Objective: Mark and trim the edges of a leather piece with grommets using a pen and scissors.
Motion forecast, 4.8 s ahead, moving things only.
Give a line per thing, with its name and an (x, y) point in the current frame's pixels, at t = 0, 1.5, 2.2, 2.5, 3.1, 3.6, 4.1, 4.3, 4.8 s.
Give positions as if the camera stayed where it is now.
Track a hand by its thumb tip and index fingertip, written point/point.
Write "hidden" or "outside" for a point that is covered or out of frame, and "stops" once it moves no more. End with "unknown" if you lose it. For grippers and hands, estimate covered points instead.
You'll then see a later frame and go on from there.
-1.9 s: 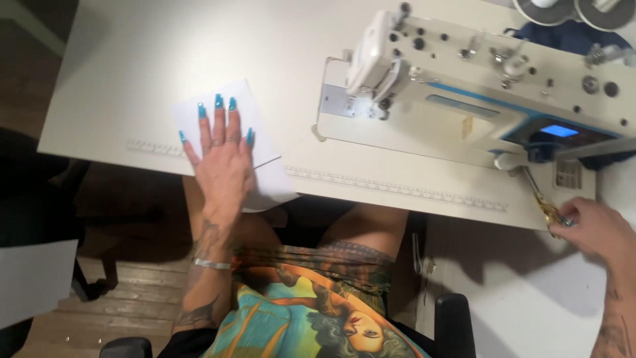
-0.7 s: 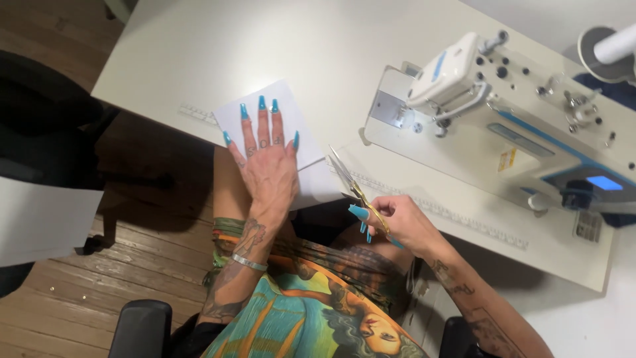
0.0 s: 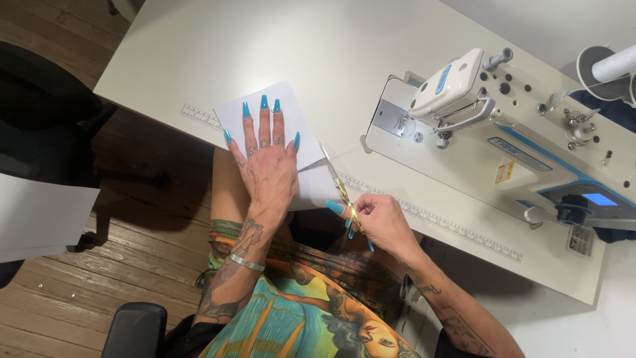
white leather piece with grommets: (295, 155) (301, 134) (312, 142) (313, 146) (317, 163) (346, 184) (361, 189) (352, 203) (367, 195)
gold-handled scissors: (344, 192) (340, 190) (340, 188) (355, 188) (519, 262) (546, 261) stops
left hand: (292, 142)/(277, 112) (263, 77)/(255, 110) (315, 127)/(314, 118) (290, 151)/(287, 127) (317, 187)/(321, 159) (341, 226)/(345, 199) (369, 206)/(379, 189) (401, 187)/(419, 173) (374, 124)/(378, 114)
right hand: (343, 217)/(348, 224) (343, 209)/(374, 211) (342, 207)/(376, 212) (366, 207)/(385, 211) (542, 290)/(547, 274) (573, 278)/(574, 266) (377, 246)/(379, 203) (374, 253)/(374, 210) (394, 256)/(389, 215)

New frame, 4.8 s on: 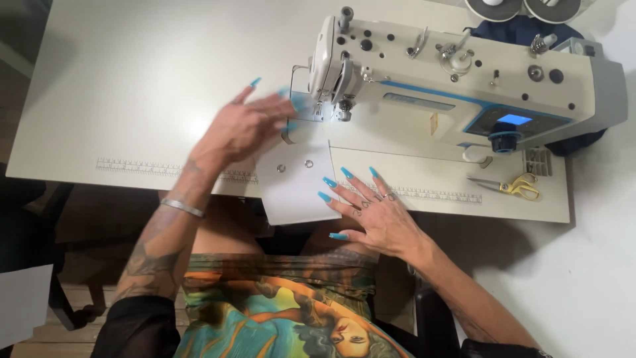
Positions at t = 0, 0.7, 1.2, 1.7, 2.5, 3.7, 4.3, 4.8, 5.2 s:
white leather piece with grommets: (295, 185) (288, 169) (285, 172) (285, 173) (280, 175) (278, 183) (276, 165) (280, 151) (278, 136)
left hand: (280, 116)/(284, 105) (297, 150)/(301, 122) (297, 151)/(301, 121) (297, 151)/(300, 122) (287, 155)/(295, 127) (286, 155)/(294, 130) (287, 133)/(296, 109) (287, 117)/(297, 94) (287, 103)/(298, 80)
right hand: (338, 235)/(324, 198) (305, 197)/(302, 159) (303, 199)/(299, 158) (302, 200)/(299, 158) (308, 213)/(306, 179) (290, 222)/(299, 194) (291, 199)/(301, 170) (293, 181)/(304, 153) (292, 191)/(300, 167)

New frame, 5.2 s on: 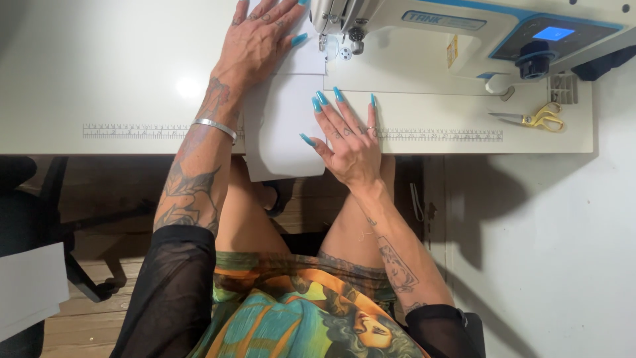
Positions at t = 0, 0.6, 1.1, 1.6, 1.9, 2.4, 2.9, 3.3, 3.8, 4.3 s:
white leather piece with grommets: (286, 78) (284, 59) (282, 54) (287, 51) (287, 51) (286, 54) (286, 50) (292, 50) (291, 59) (276, 68)
left hand: (290, 38)/(301, 6) (288, 17)/outside (288, 11)/outside (291, 11)/outside (294, 11)/outside (296, 15)/outside (297, 13)/outside (303, 4)/outside (304, 6)/outside (276, 16)/outside
right hand: (309, 137)/(315, 110) (306, 138)/(310, 112) (304, 138)/(308, 111) (360, 128)/(374, 97) (458, 101)/(486, 84) (460, 99)/(490, 81) (452, 105)/(479, 86) (414, 115)/(420, 100) (316, 170)/(316, 133) (319, 174)/(313, 145)

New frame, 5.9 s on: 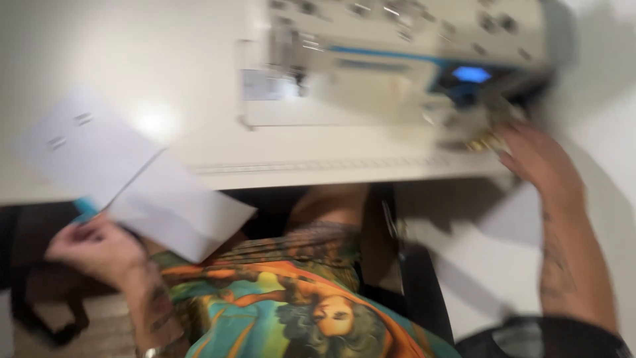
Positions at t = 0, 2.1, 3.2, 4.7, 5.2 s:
white leather piece with grommets: (137, 177) (85, 174) (85, 173) (51, 178) (106, 192)
gold-handled scissors: (485, 143) (433, 175) (228, 175) stops
left hand: (89, 226)/(77, 227) (65, 176)/(64, 182) (96, 204)/(100, 212) (73, 206)/(64, 208) (101, 216)/(85, 209)
right hand: (498, 156)/(494, 136) (438, 183)/(437, 175) (209, 200)/(221, 191) (209, 211)/(231, 205) (209, 213)/(228, 204)

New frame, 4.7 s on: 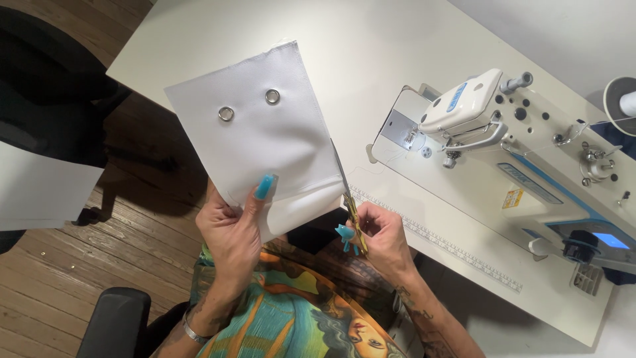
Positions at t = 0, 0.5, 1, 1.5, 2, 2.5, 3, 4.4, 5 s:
white leather piece with grommets: (266, 147) (291, 178) (311, 168) (335, 150) (296, 193) (302, 207) (293, 201) (306, 217) (311, 222)
gold-handled scissors: (351, 204) (356, 206) (371, 215) (394, 253) (393, 252) (366, 280) (357, 262) (366, 254) (376, 251)
left hand: (268, 178)/(257, 173) (277, 195)/(268, 181) (297, 212)/(300, 216) (302, 131)/(291, 153) (262, 179)/(260, 156) (249, 189)/(227, 163) (242, 198)/(215, 173) (254, 221)/(241, 210) (264, 224)/(256, 218)
right hand: (334, 231)/(346, 233) (338, 235)/(347, 231) (350, 241)/(366, 241) (376, 268)/(390, 267) (389, 294)/(374, 260) (334, 307)/(334, 294) (349, 306)/(343, 278) (342, 273)/(358, 274) (349, 274)/(367, 275)

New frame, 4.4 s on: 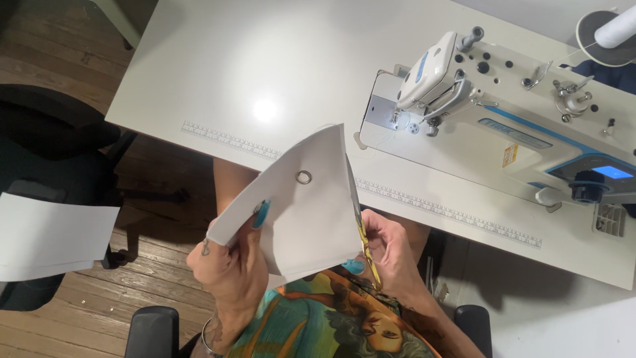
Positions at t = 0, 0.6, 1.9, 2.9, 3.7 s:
white leather piece with grommets: (300, 207) (306, 211) (316, 225) (268, 90) (270, 144)
gold-handled scissors: (362, 229) (368, 223) (373, 216) (484, 232) (479, 224)
left hand: (251, 219)/(238, 211) (262, 220)/(254, 216) (267, 232)/(257, 230) (289, 114)/(299, 97) (287, 143)/(292, 118)
right hand: (342, 251)/(357, 250) (345, 248)/(366, 248) (352, 244)/(372, 243) (505, 248)/(519, 249) (507, 225)/(513, 219)

